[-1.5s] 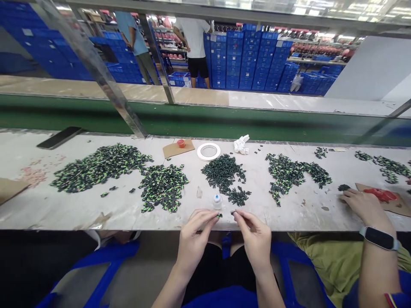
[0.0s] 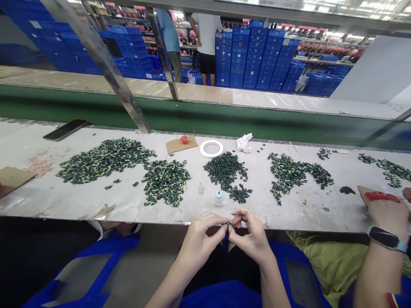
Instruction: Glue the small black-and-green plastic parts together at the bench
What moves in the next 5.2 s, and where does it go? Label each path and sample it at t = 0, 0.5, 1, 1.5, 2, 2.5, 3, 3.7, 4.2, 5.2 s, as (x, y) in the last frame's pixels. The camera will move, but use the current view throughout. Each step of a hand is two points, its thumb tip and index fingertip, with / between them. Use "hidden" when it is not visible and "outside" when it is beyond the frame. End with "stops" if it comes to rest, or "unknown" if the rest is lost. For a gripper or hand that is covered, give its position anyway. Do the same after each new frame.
small glue bottle with blue tip: (219, 199) (219, 199) (219, 199) (229, 203) (248, 202) (235, 205) (234, 205) (234, 206) (233, 195) (221, 196)
black-and-green plastic part: (228, 222) (248, 213) hidden hidden hidden hidden hidden hidden hidden hidden
left hand: (226, 226)/(232, 225) (211, 219)/(217, 211) (182, 198)/(184, 197) (187, 194)/(188, 199) (214, 206)/(217, 201) (210, 204)/(211, 197) (211, 204)/(211, 196) (211, 204)/(211, 196) (211, 203)/(212, 201) (208, 208)/(210, 208)
right hand: (231, 227)/(231, 215) (253, 216)/(251, 213) (225, 208)/(232, 193) (224, 206)/(229, 202) (254, 203)/(249, 201) (234, 203)/(235, 210) (233, 203)/(235, 211) (234, 202)/(238, 214) (231, 200)/(238, 196) (253, 187)/(248, 189)

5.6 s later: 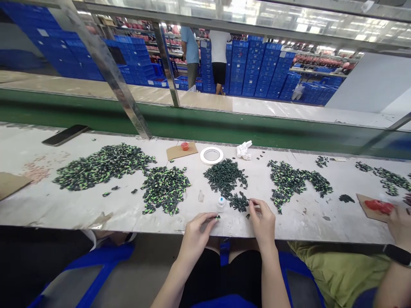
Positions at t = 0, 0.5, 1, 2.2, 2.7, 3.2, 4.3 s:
small glue bottle with blue tip: (221, 204) (221, 204) (221, 204) (221, 204) (221, 204) (221, 204) (256, 214)
black-and-green plastic part: (218, 216) (223, 217) (224, 219) (224, 229) hidden hidden hidden
small dark plastic piece: (249, 200) (226, 217) (226, 219) (227, 230) hidden hidden hidden
left hand: (215, 219)/(218, 216) (220, 219)/(226, 216) (222, 222)/(226, 217) (222, 233)/(224, 217) (187, 205)/(192, 202) (188, 188)/(189, 192) (214, 208)/(219, 210)
right hand: (251, 203)/(248, 202) (229, 219)/(224, 218) (228, 222)/(226, 211) (228, 235)/(233, 218) (268, 209)/(271, 202) (218, 209)/(222, 201) (261, 213)/(255, 214)

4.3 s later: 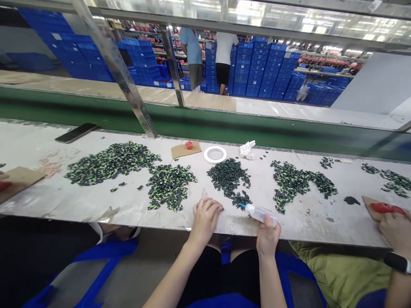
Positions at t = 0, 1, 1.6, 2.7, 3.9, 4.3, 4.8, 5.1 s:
small glue bottle with blue tip: (259, 214) (240, 213) (241, 213) (250, 209) (213, 206) stops
black-and-green plastic part: hidden (222, 209) (222, 209) (220, 211) (213, 221) (218, 220) (220, 223) (222, 226)
small dark plastic piece: hidden hidden hidden hidden (242, 212) (226, 221) (222, 223) (223, 226)
left hand: (217, 207)/(222, 209) (218, 210)/(220, 207) (218, 210)/(219, 208) (215, 212)/(217, 210) (209, 221)/(212, 221) (216, 221)/(220, 220) (216, 223)/(222, 224) (221, 228)/(226, 226)
right hand: (265, 213)/(258, 214) (240, 209)/(239, 215) (240, 208)/(241, 223) (245, 210)/(248, 207) (243, 214)/(242, 217) (228, 222)/(221, 216) (224, 226)/(220, 225) (225, 229)/(225, 218)

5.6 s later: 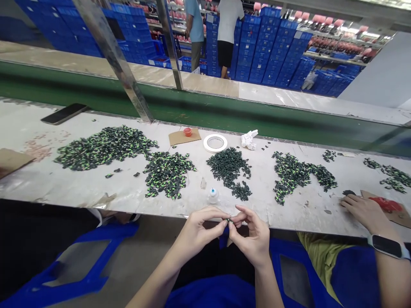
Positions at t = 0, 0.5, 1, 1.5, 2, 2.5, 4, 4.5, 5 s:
small glue bottle with blue tip: (213, 196) (213, 196) (213, 196) (213, 196) (213, 196) (219, 197) (242, 204) stops
black-and-green plastic part: (229, 220) (234, 219) (229, 218) (247, 211) hidden hidden hidden hidden hidden
left hand: (226, 222)/(231, 220) (230, 221)/(236, 220) (226, 217)/(233, 219) (217, 228)/(225, 220) (186, 181)/(186, 185) (194, 188)/(196, 189) (215, 202)/(217, 203) stops
right hand: (231, 223)/(234, 207) (234, 220)/(239, 205) (231, 218)/(234, 206) (251, 212)/(251, 209) (232, 203)/(240, 191) (211, 204)/(212, 197) (242, 200)/(241, 208) stops

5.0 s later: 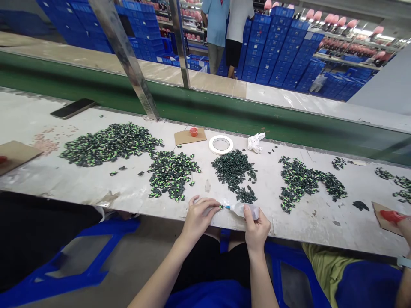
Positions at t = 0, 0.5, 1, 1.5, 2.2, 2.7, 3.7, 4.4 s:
small glue bottle with blue tip: (244, 210) (243, 210) (236, 198) (223, 194) stops
black-and-green plastic part: (222, 207) (221, 207) (220, 207) (204, 208) (226, 217) (234, 215) (239, 212) (241, 217)
small dark plastic piece: hidden hidden hidden hidden hidden (257, 200) (241, 210) (243, 217)
left hand: (218, 207)/(219, 208) (219, 207)/(219, 208) (215, 207)/(218, 207) (201, 209)/(202, 209) (222, 220)/(225, 218) (232, 217)/(234, 215) (237, 215)/(240, 213) (239, 220)/(244, 218)
right hand: (246, 206)/(245, 218) (245, 206)/(245, 219) (230, 202)/(241, 196) (250, 199)/(251, 192) (255, 196)/(251, 199) (258, 201)/(253, 200) (242, 213)/(238, 213) (244, 221)/(245, 213)

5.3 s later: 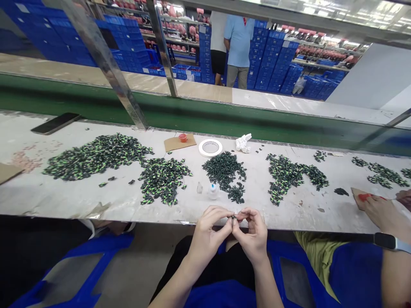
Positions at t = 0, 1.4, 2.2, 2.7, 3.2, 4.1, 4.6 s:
small glue bottle with blue tip: (213, 192) (215, 192) (248, 207) (234, 206) (233, 204) (244, 198) (212, 194)
black-and-green plastic part: hidden hidden (213, 204) (214, 205) (214, 205) (214, 205) (200, 209)
left hand: (232, 220)/(237, 218) (189, 190)/(193, 192) (214, 207)/(215, 200) (212, 207)/(213, 201) (212, 207)/(213, 201) (212, 207)/(214, 202) (200, 209)/(200, 205)
right hand: (234, 221)/(240, 213) (212, 198)/(216, 190) (251, 204)/(248, 209) (236, 203)/(236, 213) (236, 202)/(235, 212) (245, 200)/(244, 201) (205, 198)/(214, 184)

